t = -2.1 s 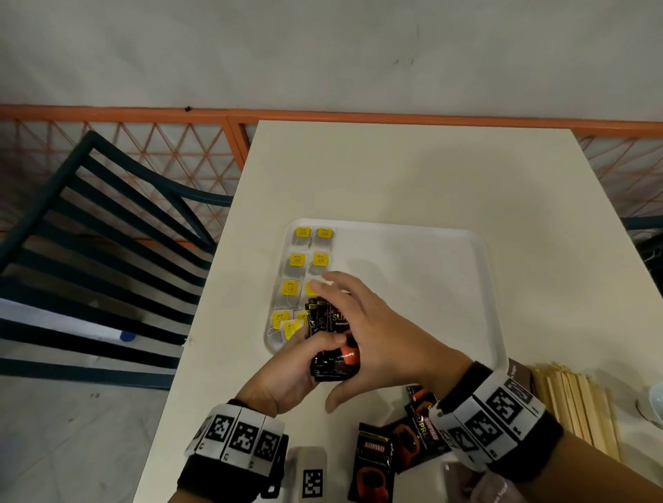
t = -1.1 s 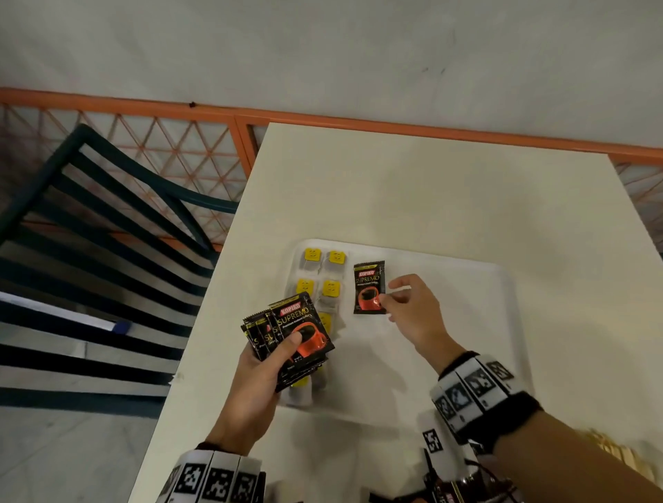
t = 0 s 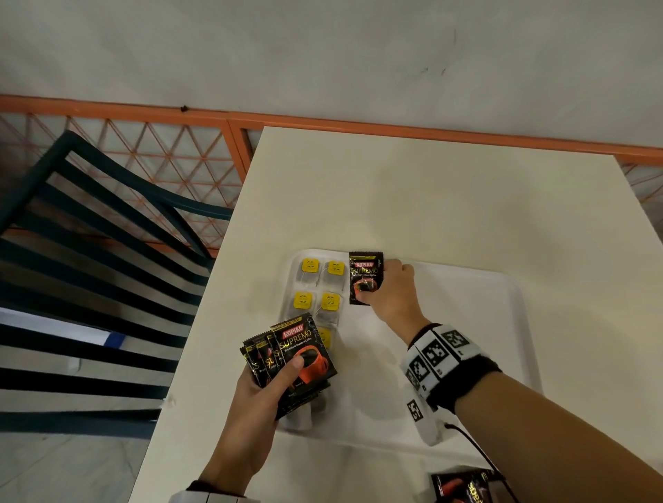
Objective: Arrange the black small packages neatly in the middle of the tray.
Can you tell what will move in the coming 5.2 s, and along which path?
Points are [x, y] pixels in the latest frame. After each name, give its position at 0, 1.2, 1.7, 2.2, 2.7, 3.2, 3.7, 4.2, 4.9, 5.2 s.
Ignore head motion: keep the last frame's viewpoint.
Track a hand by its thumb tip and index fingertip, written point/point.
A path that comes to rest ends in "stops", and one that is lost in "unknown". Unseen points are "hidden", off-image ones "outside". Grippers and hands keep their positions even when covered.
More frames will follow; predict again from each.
stack of black coffee sachets: [290, 363] [305, 338] [308, 348] [308, 349] [314, 340] [299, 340] [293, 342] [294, 344] [304, 343] [306, 344]
black coffee sachet: [304, 355] [337, 318] [406, 276] [400, 273] stops
black coffee sachet: hidden hidden [326, 343] [327, 343] [332, 336] [332, 321] [362, 284] [359, 287] [361, 284] [362, 283]
black coffee sachet: hidden hidden hidden hidden hidden hidden [305, 325] [309, 326] [358, 297] [398, 288]
left hand: [307, 366]/[294, 339] [319, 336]/[319, 314] [319, 344]/[314, 323] [319, 345]/[315, 323] [325, 334]/[323, 314] [331, 346]/[318, 316] [306, 342]/[305, 325] [307, 343]/[306, 324] [319, 339]/[312, 313] [321, 341]/[317, 321]
right hand: [358, 292]/[382, 268] [351, 331]/[348, 325] [416, 289]/[416, 288] [411, 285]/[414, 284] [363, 297]/[365, 305] [346, 327]/[345, 317] [372, 294]/[380, 291] [368, 295]/[379, 291] [371, 312]/[373, 308] [406, 301]/[411, 298]

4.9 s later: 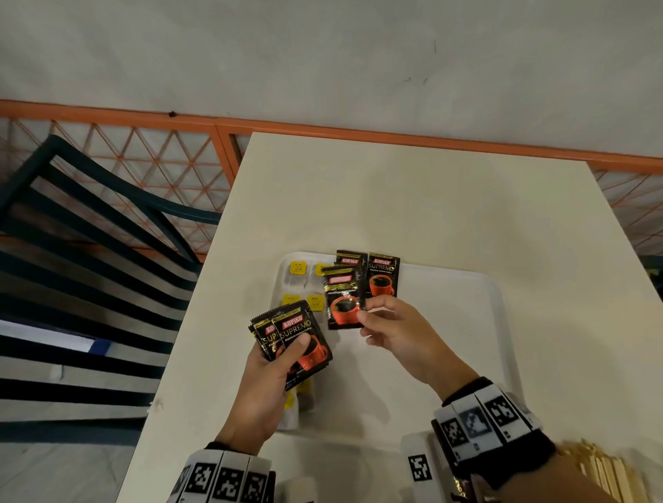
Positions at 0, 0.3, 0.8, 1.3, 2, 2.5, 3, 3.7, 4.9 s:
stack of black coffee sachets: [291, 343] [294, 345] [294, 345] [300, 340] [279, 351] [280, 349] [290, 345] [303, 349] [306, 351]
black coffee sachet: [344, 298] [383, 289] stops
black coffee sachet: hidden hidden hidden [314, 333] [346, 305] [343, 306] [344, 298] stops
black coffee sachet: hidden hidden hidden hidden hidden hidden [296, 336] [352, 327] [383, 307]
left hand: [306, 339]/[299, 314] [308, 341]/[304, 322] [308, 343]/[302, 323] [319, 336]/[311, 311] [291, 355]/[292, 333] [292, 354]/[290, 333] [310, 350]/[305, 323] [315, 348]/[312, 323] [318, 345]/[321, 325]
right hand: [357, 313]/[359, 308] [392, 302]/[396, 299] [391, 301]/[398, 300] [330, 334]/[330, 333] [360, 315]/[362, 309] [359, 315]/[365, 309] [324, 330]/[322, 329] [368, 329]/[367, 323] [337, 349]/[339, 342]

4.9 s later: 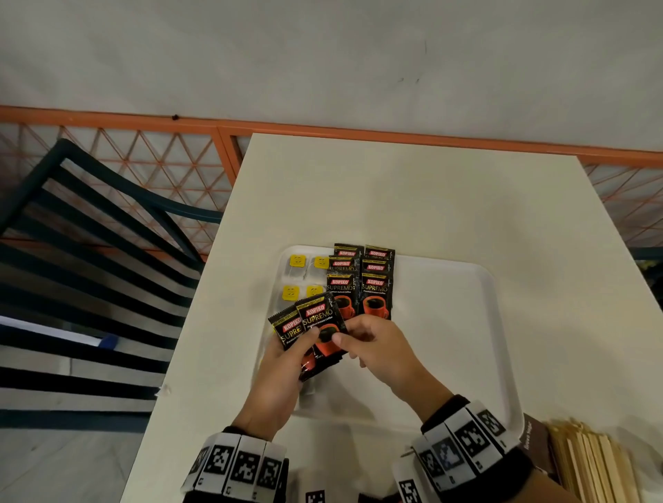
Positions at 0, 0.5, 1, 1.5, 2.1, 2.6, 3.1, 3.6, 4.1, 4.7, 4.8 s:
stack of black coffee sachets: [305, 335] [275, 339] [278, 340] [302, 338] [314, 344] [315, 346] [322, 340] hidden hidden hidden hidden
black coffee sachet: [322, 325] [345, 314] [340, 313] [339, 301] stops
black coffee sachet: hidden hidden hidden [309, 329] [378, 310] [374, 315] [373, 300] stops
black coffee sachet: hidden hidden hidden hidden hidden hidden [321, 336] [374, 326] [375, 323] [372, 331] [372, 331]
left hand: [317, 330]/[319, 311] [282, 336]/[282, 318] [286, 337]/[284, 318] [316, 336]/[313, 315] [319, 349]/[322, 326] [318, 351]/[319, 327] [323, 340]/[321, 330] [326, 327]/[322, 317] stops
right hand: [335, 333]/[337, 328] [355, 321]/[360, 316] [347, 322]/[356, 316] [335, 316]/[332, 317] [391, 319]/[393, 315] [386, 320]/[392, 319] [339, 346]/[338, 342] [387, 333]/[390, 334] stops

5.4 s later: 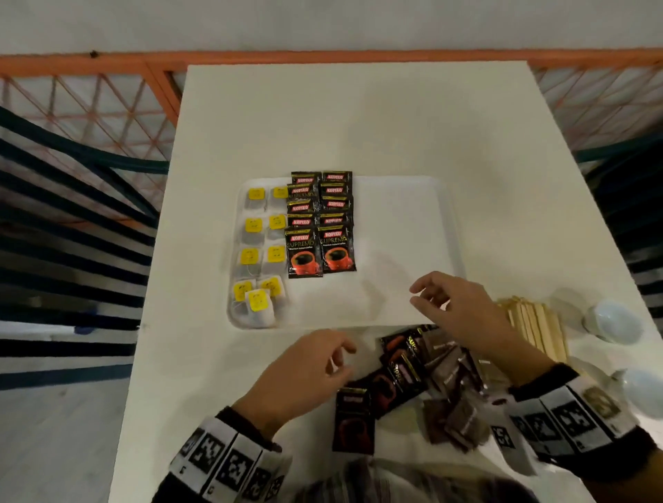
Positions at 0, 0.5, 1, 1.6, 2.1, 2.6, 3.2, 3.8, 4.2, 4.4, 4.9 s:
bunch of black coffee sachets: [379, 392] [374, 403] [314, 386] [348, 377] [355, 362] [343, 325] [329, 334] [224, 326] [199, 318] [210, 313] [246, 307]
black coffee sachet: hidden hidden hidden hidden hidden [442, 326] [488, 296] [332, 289] [295, 285] [291, 281] [289, 276]
left hand: [361, 362]/[362, 345] [357, 417]/[354, 376] [313, 389]/[318, 367] [327, 378]/[326, 364] [341, 366]/[349, 353] [333, 329]/[327, 298] [315, 341]/[306, 316] [217, 336]/[214, 323] [191, 327]/[185, 299] [200, 322]/[196, 301] [242, 305]/[239, 288]
right hand: [410, 298]/[409, 293] [397, 410]/[386, 350] [348, 382]/[324, 364] [378, 375]/[394, 332] [365, 349]/[354, 333] [400, 286]/[397, 277] [431, 277]/[436, 254] [338, 276]/[340, 271] [317, 280]/[320, 271] [315, 278]/[321, 268] [284, 280]/[278, 273]

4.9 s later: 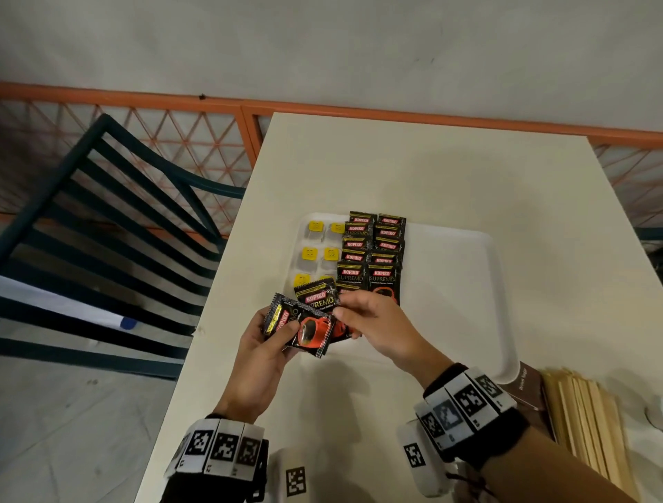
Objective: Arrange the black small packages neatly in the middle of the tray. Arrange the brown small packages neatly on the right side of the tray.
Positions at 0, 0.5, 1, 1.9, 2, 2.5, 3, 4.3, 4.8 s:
bunch of black coffee sachets: [300, 326] [303, 331] [317, 333] hidden hidden hidden hidden hidden hidden
black coffee sachet: [322, 303] [389, 306] [384, 308] [384, 300] [384, 299] stops
black coffee sachet: hidden hidden hidden [392, 316] [393, 320] [398, 323] [397, 326] [387, 332] [387, 332]
black coffee sachet: hidden hidden hidden [330, 317] [337, 321] [329, 324] [336, 326] [347, 326] [346, 329]
left hand: [295, 323]/[295, 307] [297, 329]/[299, 315] [307, 332]/[308, 316] [331, 323]/[322, 305] [336, 327]/[328, 323] [330, 330]/[332, 308] [335, 312]/[342, 287] [347, 346]/[354, 339] [422, 424]/[431, 401]
right hand: [335, 307]/[330, 300] [399, 305]/[402, 300] [396, 300]/[405, 296] [404, 315]/[394, 310] [402, 323]/[394, 316] [409, 319]/[404, 289] [389, 306]/[387, 293] [400, 331]/[411, 309] [478, 490]/[473, 468]

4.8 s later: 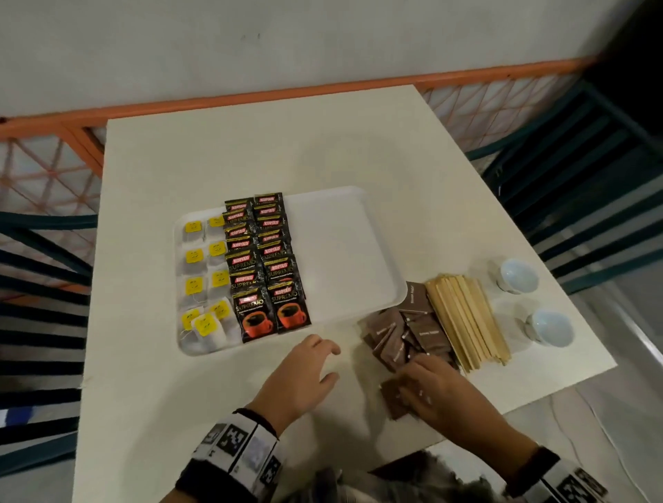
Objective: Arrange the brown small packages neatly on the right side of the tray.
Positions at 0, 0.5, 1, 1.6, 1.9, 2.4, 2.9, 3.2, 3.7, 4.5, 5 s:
bunch of brown sugar packets: [408, 337] [417, 359] [414, 357] [409, 333] [402, 313] [345, 329] [352, 344] [356, 340] [320, 348] [225, 293] [219, 280]
brown sugar packet: hidden hidden hidden hidden hidden hidden hidden hidden [301, 313] [316, 219] [300, 199]
left hand: [341, 366]/[345, 344] [409, 401]/[404, 325] [397, 392]/[389, 352] [360, 356]/[372, 336] [355, 341]/[362, 319] [315, 290]/[359, 293] [341, 305]/[346, 287] [347, 303]/[339, 281] [322, 337]/[307, 285] [228, 297]/[242, 272] [218, 295]/[234, 275]
right hand: [396, 396]/[390, 381] [434, 394]/[414, 341] [437, 386]/[416, 359] [425, 319]/[419, 305] [419, 298]/[417, 280] [374, 334]/[342, 312] [351, 381]/[328, 325] [352, 361]/[334, 313] [323, 303]/[318, 292] [328, 214]/[326, 211] [309, 193]/[311, 190]

